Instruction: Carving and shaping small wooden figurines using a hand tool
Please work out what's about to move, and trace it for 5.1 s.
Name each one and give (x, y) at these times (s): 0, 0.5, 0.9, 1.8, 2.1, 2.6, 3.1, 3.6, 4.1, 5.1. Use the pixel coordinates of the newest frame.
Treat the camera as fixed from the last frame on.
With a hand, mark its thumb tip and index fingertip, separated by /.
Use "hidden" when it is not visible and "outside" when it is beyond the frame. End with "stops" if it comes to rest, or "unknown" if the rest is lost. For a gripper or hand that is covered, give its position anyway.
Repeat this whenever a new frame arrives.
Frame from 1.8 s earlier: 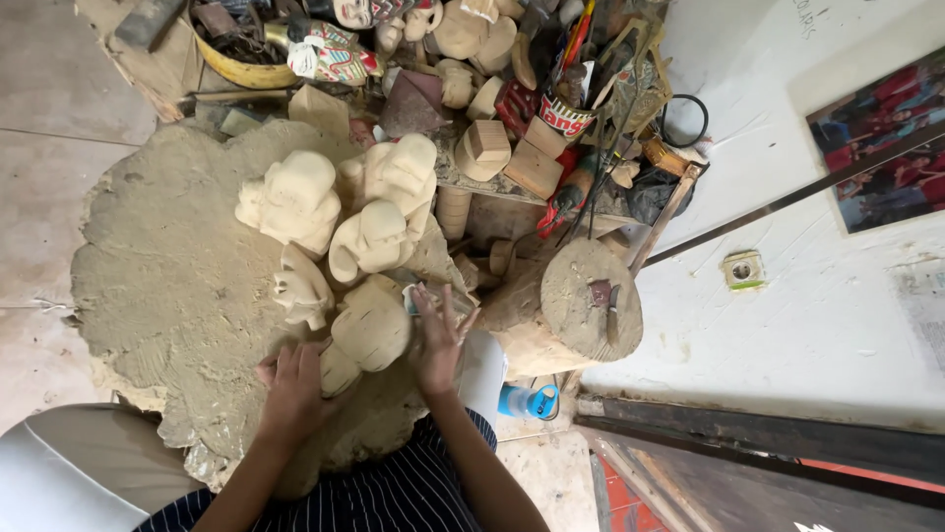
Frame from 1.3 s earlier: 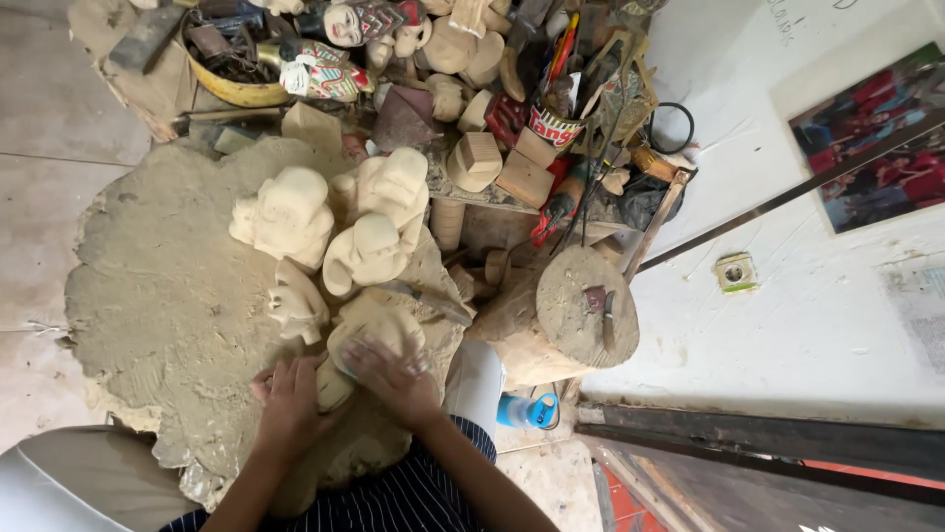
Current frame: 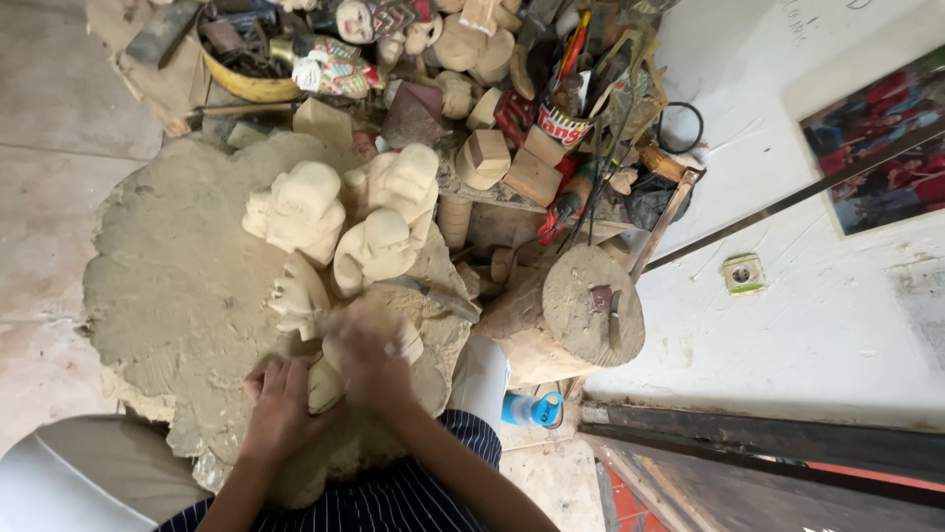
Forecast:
large wooden figurine with black head markings: (362, 343) (356, 349) (350, 350) (368, 339) (365, 333) (355, 344) (368, 333) (351, 345) (363, 342) (327, 347)
piece of sandpaper with blue backing: hidden hidden hidden (341, 368) (345, 371) (329, 358) (314, 346) hidden hidden hidden
left hand: (347, 403)/(318, 361) (348, 403)/(319, 358) (349, 405)/(318, 362) (351, 401)/(317, 364) (347, 402)/(316, 359) (347, 404)/(315, 358) (343, 408)/(312, 355) (346, 405)/(316, 362) (350, 403)/(320, 359) (330, 412)/(294, 367)
right hand: (362, 346)/(353, 342) (380, 329)/(354, 307) (369, 333)/(354, 310) (377, 363)/(357, 343) (412, 347)/(368, 338) (392, 336)/(377, 323) (345, 361)/(338, 346) (390, 338)/(343, 306) (427, 314)/(398, 293) (370, 321)/(356, 284)

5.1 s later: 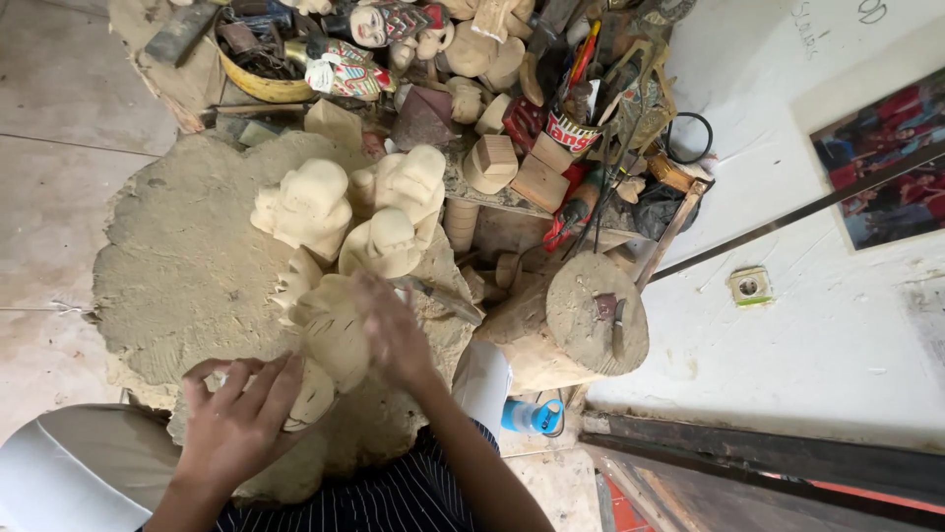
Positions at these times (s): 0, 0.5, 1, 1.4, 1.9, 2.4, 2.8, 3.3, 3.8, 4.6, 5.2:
large wooden figurine with black head markings: (328, 343) (337, 330) (369, 322) (356, 323) (330, 325) (335, 305) (326, 323) (326, 335) (332, 355) (236, 271) (239, 257)
left hand: (328, 408)/(294, 361) (237, 368)/(298, 357) (306, 328)/(292, 283) (298, 328)/(328, 294) (303, 323)/(320, 285) (344, 317)/(335, 262) (331, 313)/(317, 288) (287, 324)/(294, 299) (291, 324)/(301, 313) (242, 280)/(184, 248) (264, 269)/(197, 238)
right hand: (371, 319)/(358, 281) (402, 294)/(386, 261) (411, 345)/(403, 288) (346, 396)/(433, 309) (377, 350)/(379, 292) (350, 350)/(382, 278) (350, 347)/(359, 298) (363, 339)/(361, 327) (374, 325)/(359, 336) (340, 339)/(327, 349) (375, 246)/(417, 206)

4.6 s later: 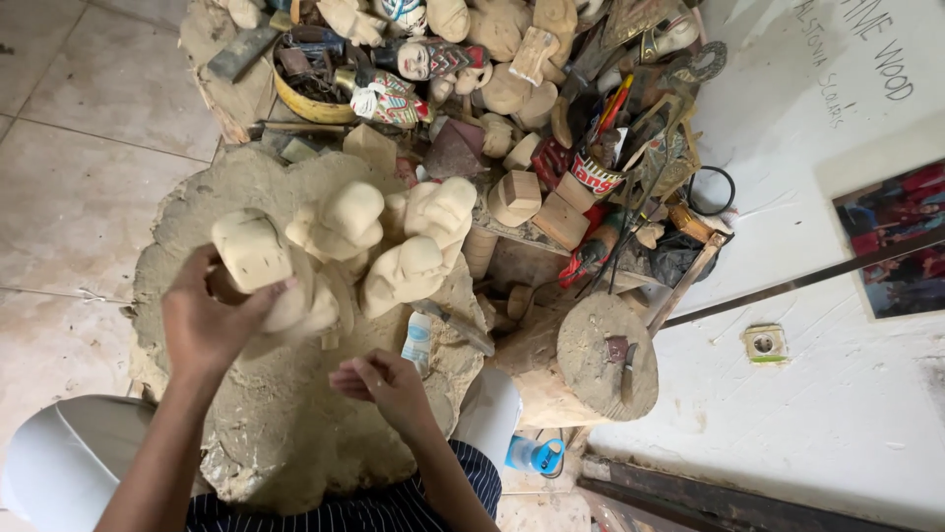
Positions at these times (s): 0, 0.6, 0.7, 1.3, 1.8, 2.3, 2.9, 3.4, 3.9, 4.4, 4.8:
smaller round-headed wooden figurine: (405, 273) (408, 270) (403, 275) (398, 342) (368, 380) (395, 385) (368, 361) (368, 365) (360, 367) (352, 368) (350, 365)
piece of sandpaper with blue backing: (418, 341) (418, 341) (418, 341) (418, 341) (418, 341) (418, 341) (418, 341) (418, 341) (421, 324) (399, 330) (371, 338)
left hand: (274, 290)/(225, 254) (294, 281)/(238, 246) (294, 285)/(237, 243) (333, 348)/(320, 307) (365, 300)/(346, 251) (396, 353)/(389, 282) (373, 327)/(383, 317) (363, 331)/(388, 323) (360, 353)/(380, 326) (348, 350)/(360, 328) (348, 346)/(362, 337)
right hand: (358, 357)/(344, 365) (403, 270)/(447, 236) (395, 268)/(437, 232) (452, 318)/(450, 265) (425, 344)/(398, 289) (458, 348)/(431, 293) (408, 347)/(405, 331) (438, 327)/(443, 319) (415, 338)/(418, 337) (376, 363)/(370, 329) (390, 363)/(380, 331)

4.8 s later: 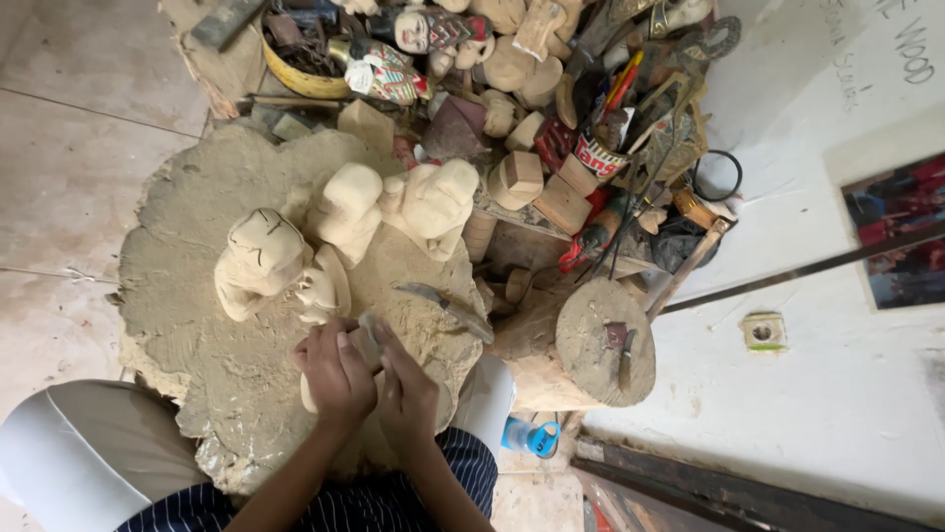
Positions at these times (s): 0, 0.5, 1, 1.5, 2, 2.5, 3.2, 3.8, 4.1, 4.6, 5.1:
piece of sandpaper with blue backing: (369, 338) (381, 344) (385, 343) (389, 342) (393, 342) (385, 340) (388, 343) (390, 347) (391, 349) (392, 345) (386, 333)
right hand: (388, 358)/(378, 325) (397, 367)/(386, 333) (407, 380)/(395, 357) (393, 366)/(386, 336) (407, 353)/(395, 337) (391, 352)/(385, 329) (390, 339)/(384, 322) (398, 361)/(390, 341) (398, 359)/(392, 340) (398, 359)/(393, 339) (398, 350)/(387, 331)

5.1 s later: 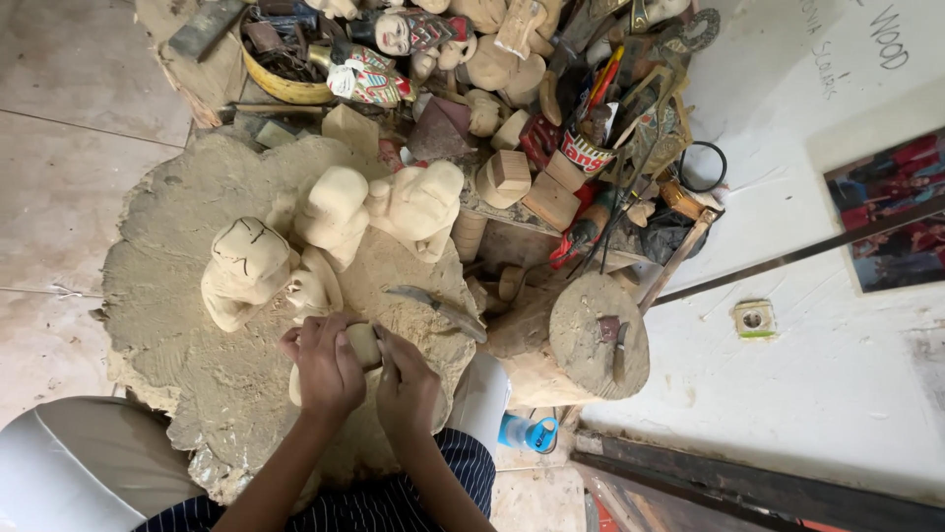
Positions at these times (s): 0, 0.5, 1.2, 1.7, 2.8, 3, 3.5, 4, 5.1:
piece of sandpaper with blue backing: (376, 337) (387, 357) (397, 341) (384, 328) hidden hidden hidden hidden hidden
right hand: (389, 353)/(378, 335) (395, 366)/(390, 346) (398, 330)/(388, 333) (377, 317)/(380, 344) (373, 316)/(382, 347) (376, 325)/(385, 355) (368, 310)/(378, 338) (378, 325)/(389, 356) (377, 319)/(387, 345)

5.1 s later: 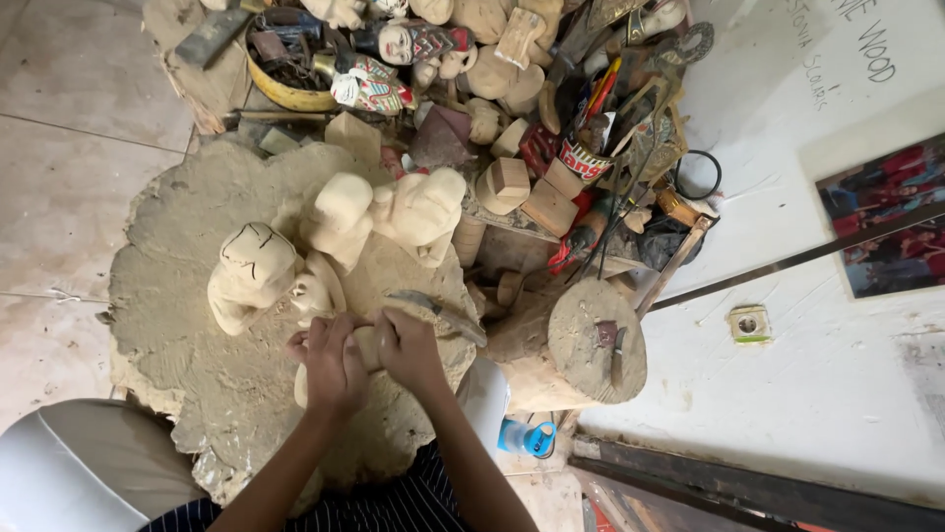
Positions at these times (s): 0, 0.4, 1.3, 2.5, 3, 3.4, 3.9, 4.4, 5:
piece of sandpaper with blue backing: hidden hidden (417, 356) (393, 342) (413, 332) (401, 338) (401, 350) (404, 338) (401, 351)
left hand: (349, 337)/(366, 327) (351, 339)/(365, 328) (380, 339)/(374, 335) (354, 333)/(362, 324) (361, 317)/(385, 317) (365, 329)/(369, 329) stops
right hand: (379, 320)/(389, 346) (375, 319)/(385, 347) (423, 329)/(408, 359) (405, 363)/(397, 338) (423, 339)/(416, 323) (408, 360)/(402, 334) (411, 376)/(405, 344) (412, 363)/(412, 335) (413, 377)/(409, 351)

